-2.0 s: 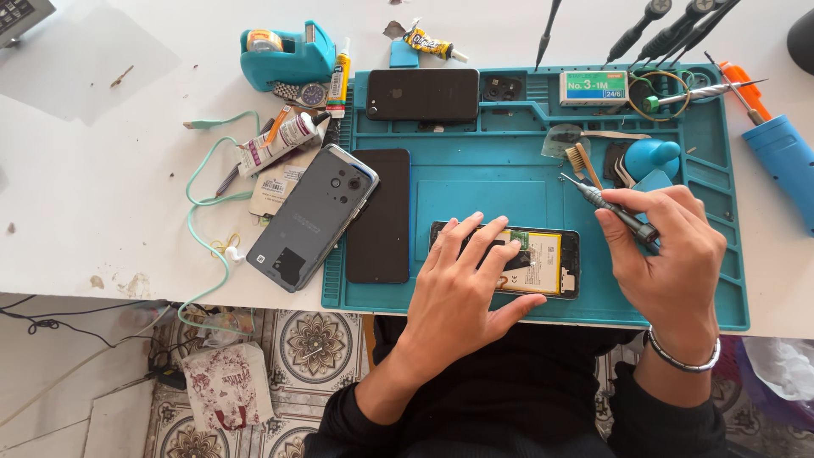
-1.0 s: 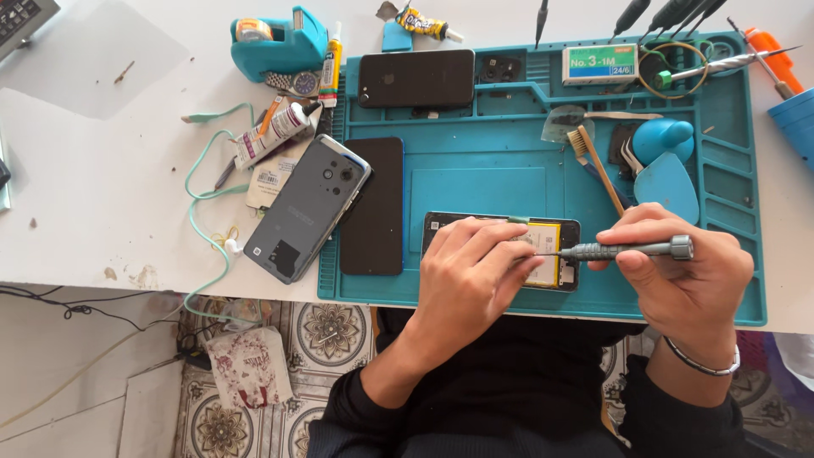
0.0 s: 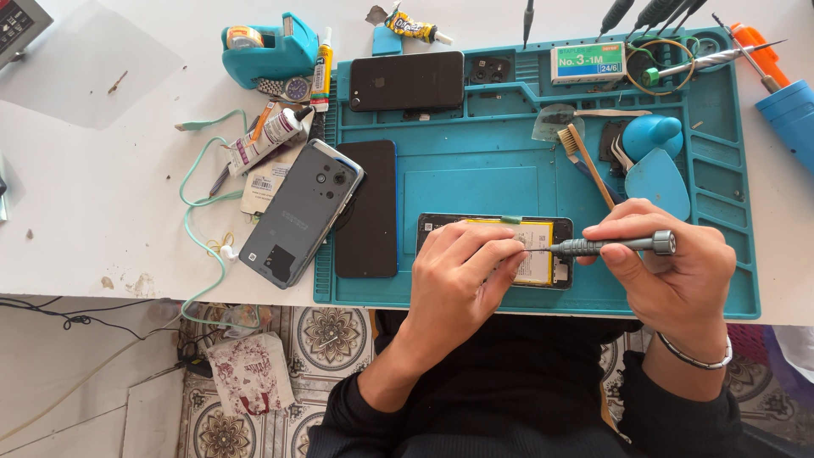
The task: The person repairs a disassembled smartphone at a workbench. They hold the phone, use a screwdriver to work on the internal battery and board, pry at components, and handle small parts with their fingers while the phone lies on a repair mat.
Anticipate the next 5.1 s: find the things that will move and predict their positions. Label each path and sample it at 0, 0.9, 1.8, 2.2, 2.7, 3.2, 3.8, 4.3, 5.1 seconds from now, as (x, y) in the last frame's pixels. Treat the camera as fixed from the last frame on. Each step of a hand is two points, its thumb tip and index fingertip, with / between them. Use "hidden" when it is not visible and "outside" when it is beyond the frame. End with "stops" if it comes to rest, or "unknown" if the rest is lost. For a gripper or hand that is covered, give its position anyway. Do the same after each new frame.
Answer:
grey precision screwdriver: (604, 246) (612, 232) (606, 230) (606, 230) (604, 229) (603, 233) (601, 266) (590, 263) (585, 259)
left hand: (521, 257)/(515, 246) (550, 297)/(547, 250) (549, 294)/(545, 249) (549, 293)/(545, 249) (548, 293)/(544, 248) (547, 291)/(537, 239) (527, 269)/(521, 256) stops
right hand: (595, 245)/(598, 228) (596, 215)/(612, 219) (591, 209)/(604, 215) (589, 213)/(602, 214) (586, 214)/(599, 217) (587, 223)/(596, 220) (594, 271)/(600, 240) (582, 268)/(587, 239) (574, 264)/(586, 227)

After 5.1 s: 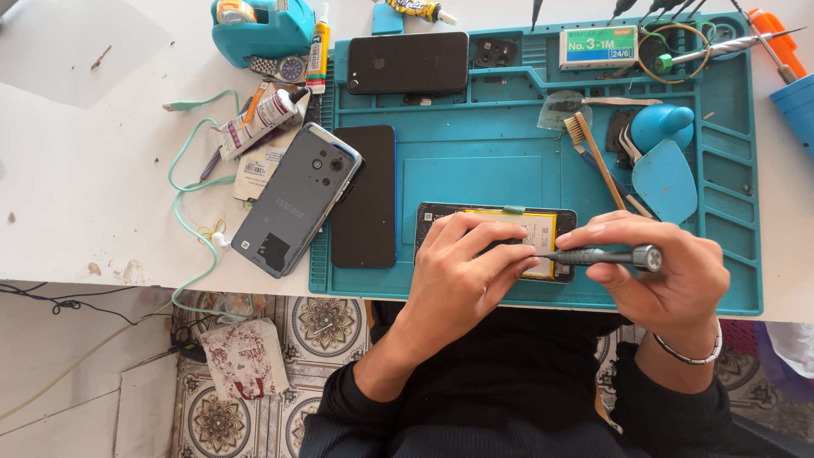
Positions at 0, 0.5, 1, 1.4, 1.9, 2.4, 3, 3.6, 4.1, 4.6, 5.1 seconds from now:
grey precision screwdriver: (598, 257) (599, 257) (595, 258) (596, 255) (619, 220) (608, 214) (594, 222) (681, 195) (669, 186) (617, 227) (614, 230)
left hand: (531, 262)/(527, 248) (530, 263)/(527, 247) (528, 266)/(526, 250) (545, 285)/(524, 234) (552, 297)/(545, 243) (547, 292)/(538, 243) (550, 291)/(542, 241) (572, 284)/(560, 234) (563, 281)/(552, 231) (546, 268)/(543, 232) (542, 265)/(542, 247)
right hand: (586, 261)/(599, 223) (589, 261)/(604, 223) (589, 261)/(605, 238) (598, 259)/(621, 232) (608, 220)/(682, 208) (593, 220)/(667, 196) (573, 231)/(624, 201) (667, 184)/(712, 177) (652, 177)/(687, 170) (626, 218)/(692, 197) (621, 228)/(687, 208)

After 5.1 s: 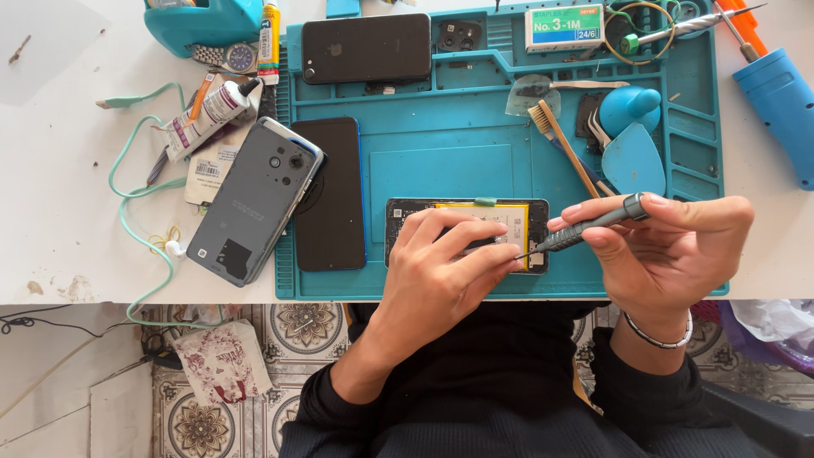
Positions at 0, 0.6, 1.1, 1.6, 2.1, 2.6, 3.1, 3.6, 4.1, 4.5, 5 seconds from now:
grey precision screwdriver: (586, 228) (581, 232) (575, 234) (569, 229) (590, 199) (592, 196) (591, 199) (589, 198) (585, 202) (570, 207) (549, 209)
left hand: (513, 267)/(513, 248) (510, 266)/(502, 252) (509, 267)/(499, 254) (519, 277)/(500, 231) stops
right hand: (593, 226)/(660, 202) (590, 229)/(659, 206) (580, 236)/(650, 206) (563, 236)/(638, 201) (579, 196)/(656, 183) (578, 194)/(653, 180) (578, 197)/(657, 181) (576, 198)/(654, 182) (571, 201)/(649, 186) (557, 212)/(612, 194) (538, 230)/(567, 206)

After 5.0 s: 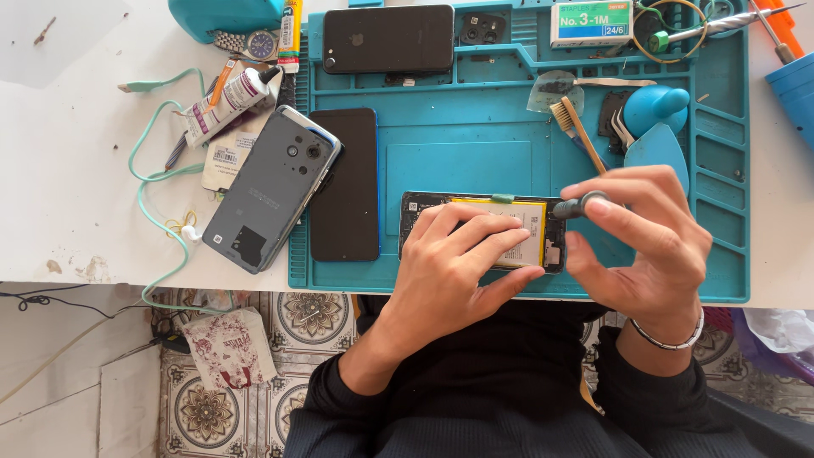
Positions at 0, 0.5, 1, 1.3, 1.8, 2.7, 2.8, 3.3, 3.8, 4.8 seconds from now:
grey precision screwdriver: (576, 206) (575, 209) (576, 211) (563, 223) (556, 229) (572, 213) (570, 215) (589, 240) (588, 234) (685, 225)
left hand: (538, 274)/(522, 229) (533, 274)/(516, 232) (531, 275)/(514, 234) (513, 287)/(496, 246) (467, 221)/(463, 209) (516, 147)/(514, 132) (524, 152)/(525, 135) (554, 156)/(546, 143) (551, 165)/(542, 152) (577, 165)/(573, 168)
right hand: (563, 227)/(597, 203) (561, 229)/(598, 204) (549, 221)/(597, 202) (550, 239)/(593, 217) (545, 244)/(595, 219) (559, 230)/(603, 180) (572, 236)/(603, 189) (591, 257)/(619, 217) (578, 250)/(612, 214) (663, 219)/(786, 248)

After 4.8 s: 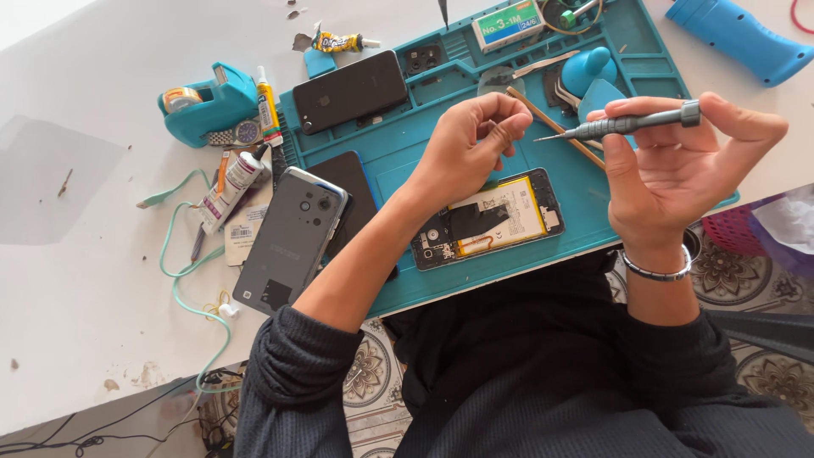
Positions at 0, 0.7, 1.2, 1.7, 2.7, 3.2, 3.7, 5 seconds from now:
grey precision screwdriver: (619, 125) (619, 122) (613, 123) (659, 106) (562, 161) (550, 169) (553, 178) (562, 177)
opened smartphone with exposed battery: (485, 220) (485, 220) (485, 220) (488, 219) (464, 185) stops
left hand: (528, 120)/(528, 126) (536, 117)/(533, 140) (535, 120)/(533, 137) (525, 251)/(511, 161) (496, 217)/(489, 138) (496, 218)/(489, 138) (507, 197)/(487, 139) (494, 127)/(497, 108)
right hand: (604, 128)/(694, 109) (603, 128)/(692, 117) (599, 130)/(684, 112) (650, 117)/(741, 93) (555, 163)/(582, 127) (545, 177)/(566, 139) (554, 189)/(570, 155) (564, 194)/(586, 146)

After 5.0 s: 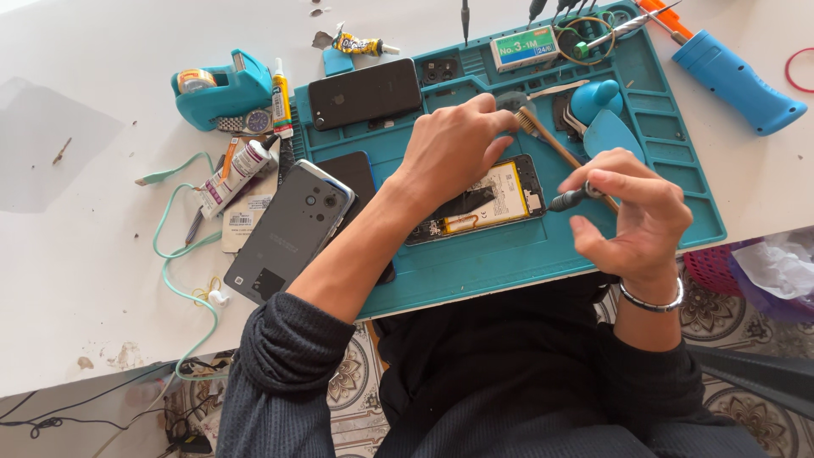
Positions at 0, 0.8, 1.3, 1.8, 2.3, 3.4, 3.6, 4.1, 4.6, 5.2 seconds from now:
grey precision screwdriver: (572, 197) (568, 198) (581, 184) (612, 168) (623, 148) (602, 155) stops
left hand: (508, 143)/(513, 126) (507, 127)/(495, 127) (517, 120)/(496, 127) (505, 99)/(503, 113) (525, 122)/(522, 134) (531, 130)/(526, 148) stops
right hand: (571, 214)/(599, 171) (565, 205)/(596, 173) (571, 194)/(611, 157) (601, 175)/(663, 144) (633, 157)/(696, 158) (616, 160)/(677, 157) stops

